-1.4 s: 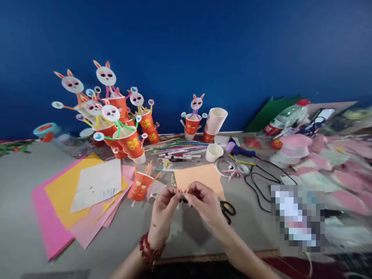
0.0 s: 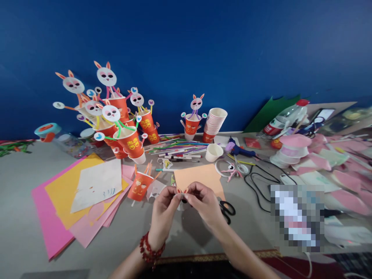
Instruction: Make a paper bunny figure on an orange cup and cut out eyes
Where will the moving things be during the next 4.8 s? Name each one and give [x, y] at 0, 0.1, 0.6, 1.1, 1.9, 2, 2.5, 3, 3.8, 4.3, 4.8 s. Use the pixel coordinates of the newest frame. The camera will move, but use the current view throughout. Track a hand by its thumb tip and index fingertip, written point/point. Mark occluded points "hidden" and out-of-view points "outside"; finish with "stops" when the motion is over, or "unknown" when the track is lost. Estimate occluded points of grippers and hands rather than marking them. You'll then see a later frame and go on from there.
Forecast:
white paper bunny head with orange ears: [183, 197] [182, 197] [182, 197] [182, 197] [182, 199] [181, 199] [182, 196] [187, 189] [188, 193] [191, 194] [191, 194]
left hand: [180, 192]/[180, 195] [180, 192]/[180, 195] [180, 192]/[180, 194] [178, 193]/[177, 195] [177, 197]/[173, 193] [176, 196]/[172, 192] [175, 194]/[172, 190] [167, 195]/[165, 200] [189, 192]/[188, 196] [192, 192]/[187, 200] [191, 194]/[187, 201]
right hand: [186, 195]/[187, 196] [186, 194]/[187, 196] [186, 194]/[187, 196] [186, 195]/[187, 196] [185, 194]/[187, 195] [187, 193]/[187, 194] [188, 196]/[191, 201] [192, 189]/[196, 194] [192, 194]/[195, 198] [195, 191]/[196, 192] [195, 190]/[196, 193]

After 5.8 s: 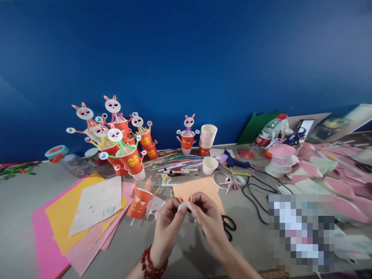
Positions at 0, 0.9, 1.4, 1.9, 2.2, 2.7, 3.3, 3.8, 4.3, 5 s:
left hand: [185, 205]/[183, 214] [178, 201]/[179, 201] [181, 200]/[180, 204] [181, 199]/[181, 203] [180, 199]/[180, 203] [180, 201]/[181, 201] [184, 202]/[183, 207] [184, 202]/[184, 206] [183, 201]/[183, 206] [179, 201]/[178, 196]

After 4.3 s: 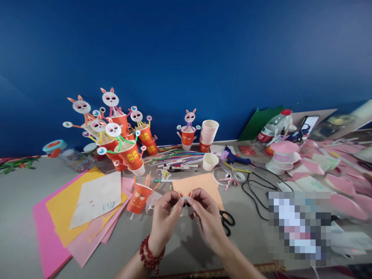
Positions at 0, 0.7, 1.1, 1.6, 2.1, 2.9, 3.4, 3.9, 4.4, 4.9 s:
blue hot glue gun: [234, 157] [234, 157] [234, 157] [234, 157] [234, 157] [234, 157] [236, 154] [262, 141] [294, 156] [223, 186]
left hand: [183, 198]/[183, 202] [179, 198]/[178, 192] [178, 197]/[175, 191] [177, 196]/[174, 193] [186, 204]/[183, 198] [183, 200]/[180, 202] unknown
right hand: [189, 197]/[191, 201] [189, 199]/[192, 205] [199, 192]/[201, 204] [191, 200]/[196, 209] [186, 208]/[186, 212] [240, 163]/[236, 155] [237, 161]/[233, 155] [249, 147]/[246, 148] [268, 171]/[261, 171] [230, 192]/[227, 201]

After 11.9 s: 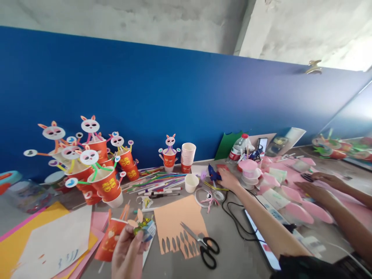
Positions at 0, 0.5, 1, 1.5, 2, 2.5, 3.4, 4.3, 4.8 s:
white paper bunny head with orange ears: [145, 229] [157, 231] [159, 232] [145, 234] [129, 230] [151, 238] [162, 239] [153, 246] [164, 223]
left hand: [141, 231]/[136, 230] [150, 230]/[148, 232] [154, 231]/[151, 236] [139, 236]/[136, 239] [126, 234]/[122, 235] [145, 239]/[143, 244] [153, 241]/[153, 242] [160, 248]/[156, 253] [147, 232]/[153, 235]
right hand: [214, 175]/[215, 171] [219, 178]/[214, 173] [206, 210]/[200, 199] [203, 202]/[204, 206] [226, 212]/[223, 211] [178, 237]/[180, 246] [167, 242]/[171, 248] [161, 245]/[163, 244] [170, 224]/[174, 230]

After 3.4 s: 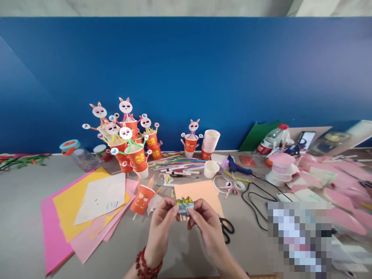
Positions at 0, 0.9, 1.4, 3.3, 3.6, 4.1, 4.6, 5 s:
white paper bunny head with orange ears: [184, 205] [177, 209] [186, 195] [113, 169] [172, 168] [178, 163] [173, 160] [153, 167]
left hand: [177, 205]/[176, 206] [183, 212]/[178, 215] [172, 198]/[176, 202] [105, 183]/[99, 183] [173, 172]/[170, 173] [178, 168]/[176, 170] [175, 165]/[171, 169] [153, 172]/[149, 173]
right hand: [189, 208]/[192, 214] [184, 208]/[185, 209] [191, 196]/[195, 202] [217, 182]/[220, 191] [193, 198]/[194, 208] [175, 212]/[177, 213] [171, 213]/[175, 227] [225, 185]/[226, 195]

